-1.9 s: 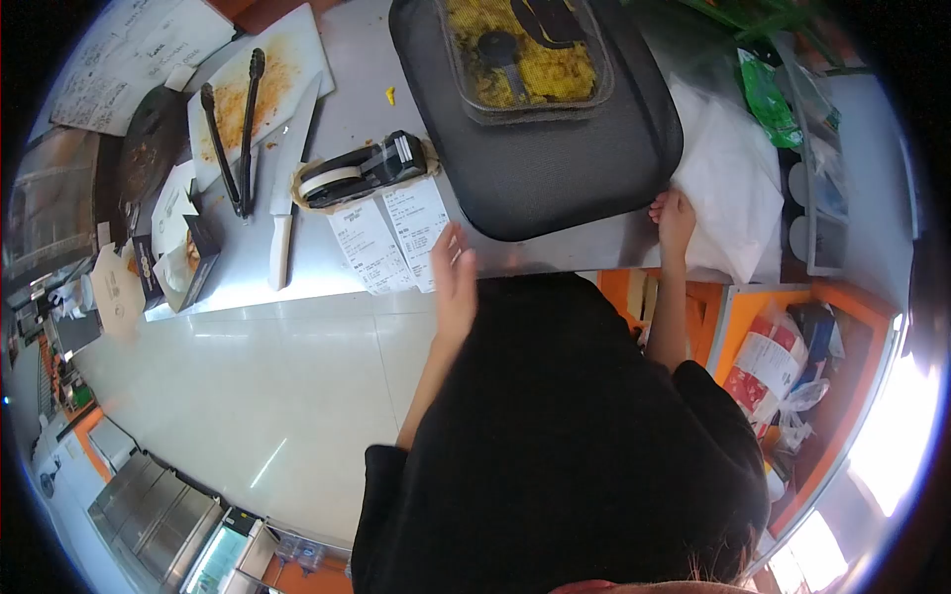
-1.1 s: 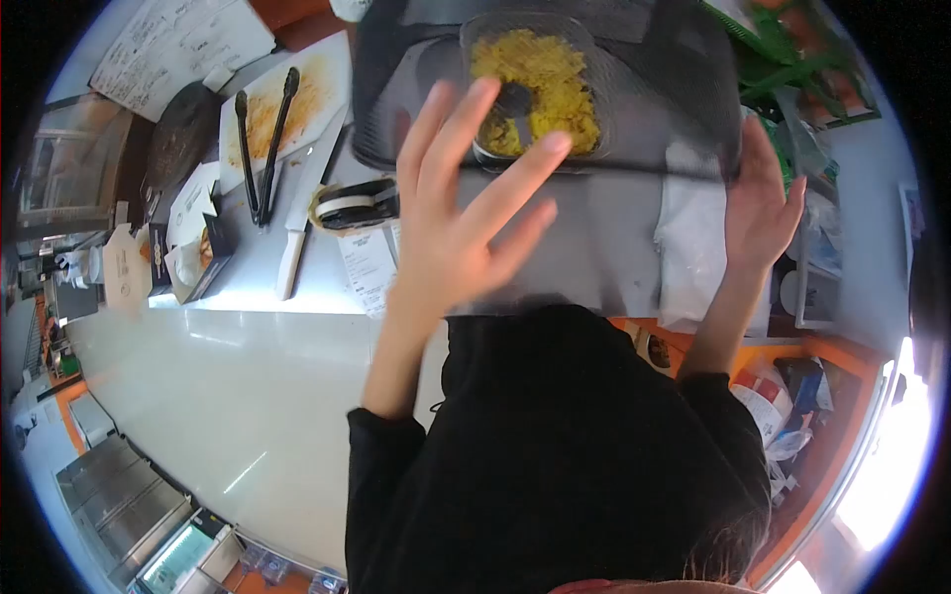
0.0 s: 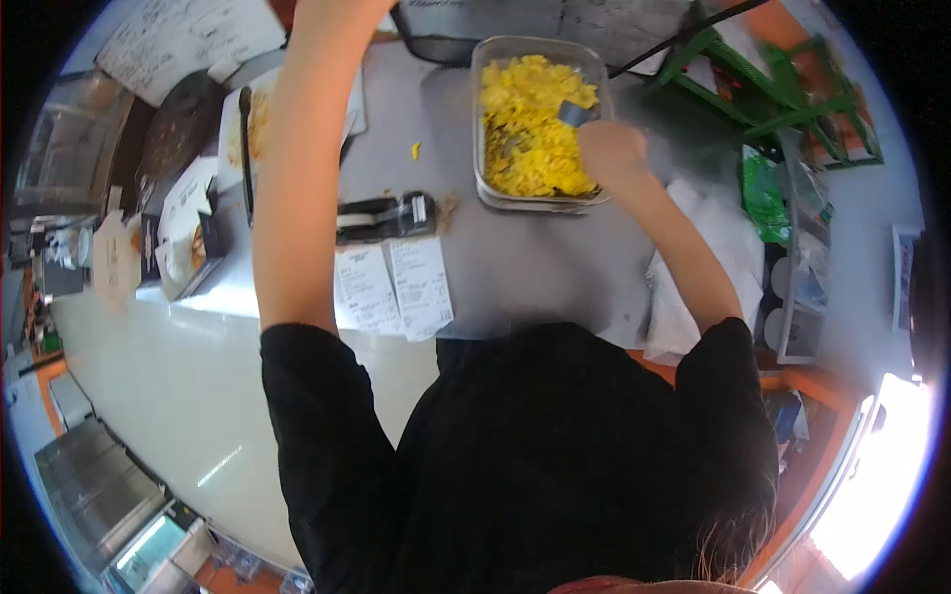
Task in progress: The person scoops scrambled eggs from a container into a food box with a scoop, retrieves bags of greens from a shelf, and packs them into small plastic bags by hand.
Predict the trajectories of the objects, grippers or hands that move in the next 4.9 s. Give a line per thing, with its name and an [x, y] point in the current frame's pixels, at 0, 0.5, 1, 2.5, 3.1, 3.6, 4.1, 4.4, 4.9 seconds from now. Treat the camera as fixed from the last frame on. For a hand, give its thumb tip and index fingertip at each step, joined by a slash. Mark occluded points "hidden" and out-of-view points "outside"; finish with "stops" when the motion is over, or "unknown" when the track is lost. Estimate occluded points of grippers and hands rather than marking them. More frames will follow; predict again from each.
black mesh food cover: [557, 24] outside stops
gray scoop with metal handle: [575, 116] [563, 135] [551, 154] [550, 107] [555, 148] [526, 151] [532, 123] [501, 156] [533, 138]
right hand: [589, 148]/[592, 150] [600, 161]/[600, 160] [555, 200]/[556, 178] [581, 139]/[571, 128] [572, 160]/[566, 155] [551, 170]/[542, 165] [568, 155]/[556, 143] [529, 172]/[523, 169] [565, 127]/[553, 134]

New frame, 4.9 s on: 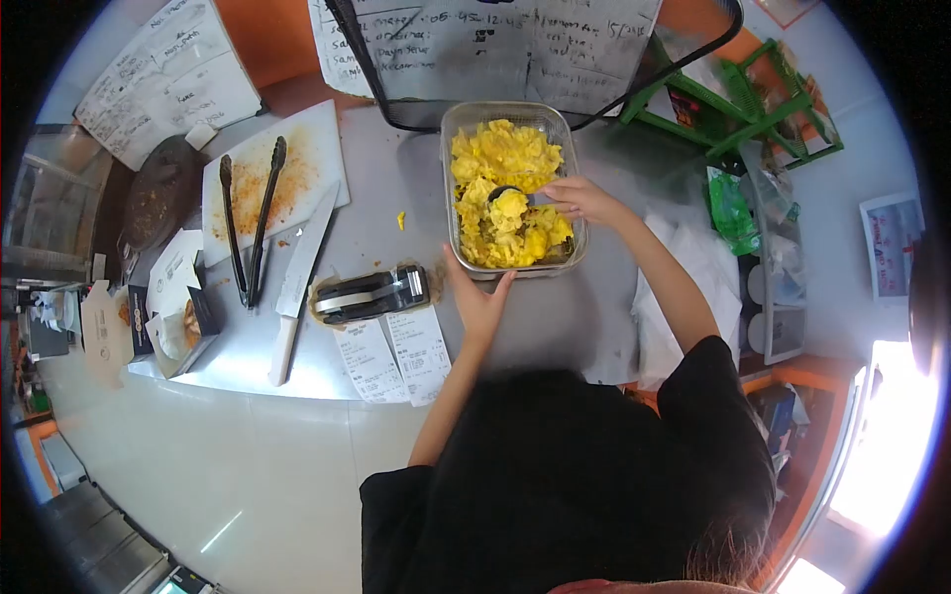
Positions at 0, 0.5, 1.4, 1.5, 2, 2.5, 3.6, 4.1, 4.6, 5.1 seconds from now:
gray scoop with metal handle: [513, 202] [319, 261] [151, 367] [155, 368] [289, 235] [514, 227] [534, 251] [517, 240] [484, 236] [539, 196]
left hand: [512, 273]/[445, 246] [438, 356]/[412, 329] [201, 398]/[190, 392] [205, 396]/[194, 390] [256, 384]/[244, 372] [495, 277]/[465, 241] [507, 276]/[460, 238] [506, 278]/[464, 243] [498, 279]/[440, 238] [479, 284]/[437, 250]
right hand: [542, 188]/[531, 196] [348, 221]/[348, 237] [171, 357]/[158, 358] [173, 356]/[161, 356] [341, 254]/[337, 245] [539, 248]/[531, 240] [562, 276]/[565, 272] [547, 239]/[534, 236] [522, 232]/[507, 231] [576, 199]/[564, 198]

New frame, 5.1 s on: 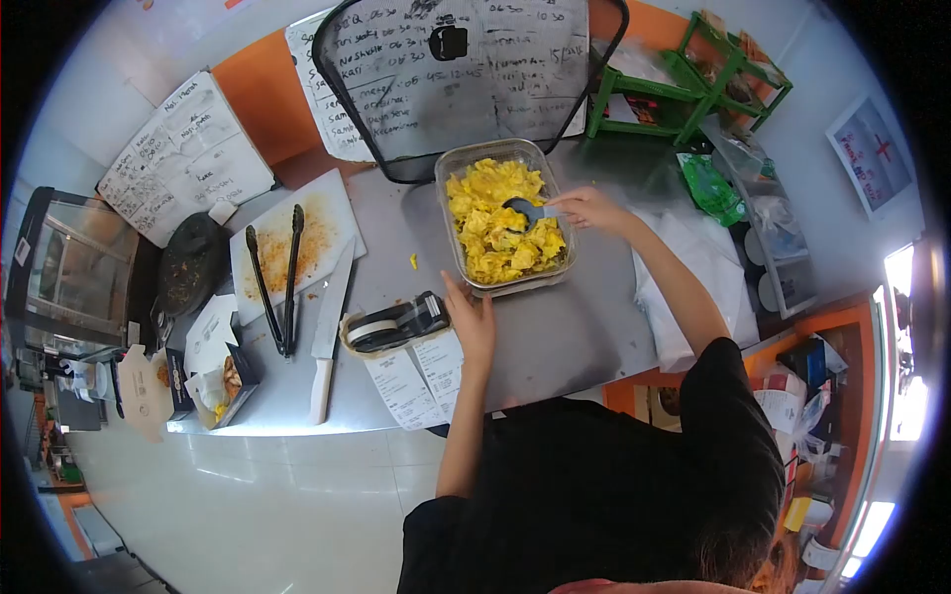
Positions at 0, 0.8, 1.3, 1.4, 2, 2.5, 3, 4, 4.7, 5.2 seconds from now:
gray scoop with metal handle: [523, 211] [201, 391] [193, 406] [187, 385] [547, 201] [523, 245] [533, 204] [526, 222] [523, 189] [522, 211]
left hand: [489, 298]/[447, 274] [361, 429]/[350, 410] [246, 460]/[236, 453] [246, 449]/[238, 442] [453, 339]/[454, 333] [522, 310]/[494, 288] [522, 305]/[492, 287] [525, 313]/[493, 288] [516, 317]/[490, 288] [526, 317]/[499, 285]
right hand: [554, 205]/[546, 209] [220, 387]/[214, 383] [210, 401]/[204, 399] [211, 385]/[205, 381] [572, 229]/[571, 217] [548, 276]/[543, 269] [540, 236]/[542, 233] [541, 204]/[534, 212] [542, 219]/[530, 210] [539, 196]/[534, 205]

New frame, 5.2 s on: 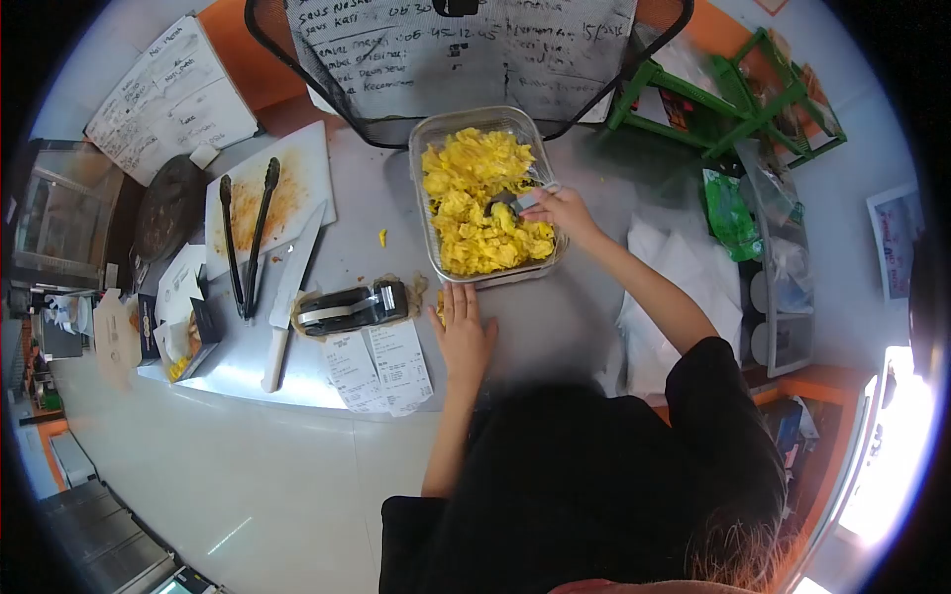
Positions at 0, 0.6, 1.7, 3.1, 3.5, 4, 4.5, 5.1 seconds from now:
gray scoop with metal handle: [510, 203] [524, 199] [507, 209] [212, 329] [171, 363] [229, 258] [509, 224] [509, 224]
right hand: [532, 191]/[525, 199] [546, 191]/[536, 195] [521, 174]/[517, 186] [194, 310]/[200, 316] [175, 379]/[163, 376] [232, 261]/[227, 247] [568, 207]/[567, 194] [660, 185]/[653, 179]

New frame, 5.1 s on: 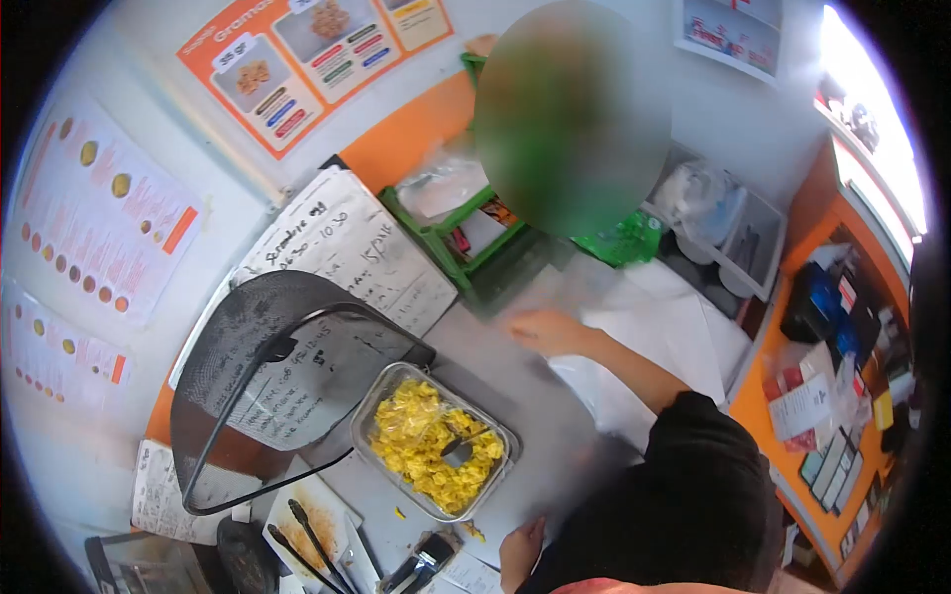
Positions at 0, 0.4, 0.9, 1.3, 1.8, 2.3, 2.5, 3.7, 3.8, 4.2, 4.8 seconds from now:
crumpled, nearly empty clear plastic bag: [441, 186] [441, 186] [441, 186] [441, 186] [441, 186] [445, 175] [448, 170] [450, 146] [449, 146] [447, 121] [427, 169]
left hand: [541, 526]/[540, 519] [572, 530]/[552, 510] outside/[617, 582] [594, 591]/[593, 586] outside [550, 502]/[546, 503] [545, 472]/[541, 477] [558, 457]/[552, 463] [558, 459]/[553, 464] [566, 463]/[559, 467] [576, 472]/[567, 474]
right hand: [515, 337]/[509, 334] [611, 405]/[603, 402] [560, 500]/[553, 492] [573, 529]/[553, 519] [558, 457]/[545, 443] [433, 206]/[424, 197] [467, 170]/[457, 156] [448, 168]/[450, 163] [442, 177]/[443, 168] [456, 105]/[445, 107] [417, 207]/[423, 200]

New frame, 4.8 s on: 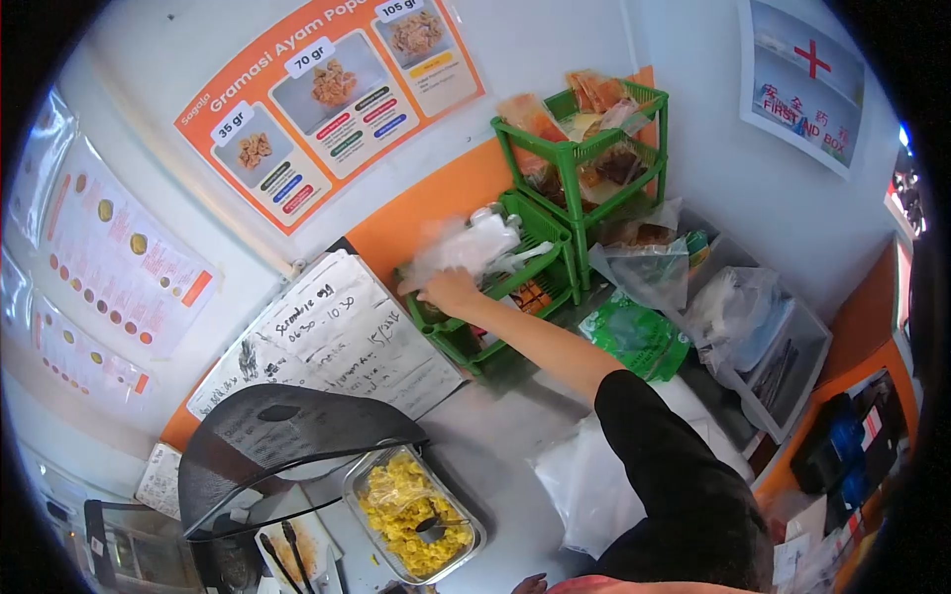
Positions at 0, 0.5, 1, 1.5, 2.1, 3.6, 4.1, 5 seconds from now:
crumpled, nearly empty clear plastic bag: [443, 255] [445, 265] hidden hidden hidden hidden [462, 278] [462, 278]
clear plastic bag of greens: hidden hidden hidden outside [535, 508] outside outside [575, 593]
left hand: [541, 566]/[535, 562] outside/[532, 591] outside outside outside outside outside outside
right hand: [426, 299]/[435, 288] [453, 302]/[456, 298] [466, 547]/[451, 526] outside [540, 513]/[533, 499] outside outside [647, 567]/[642, 558]

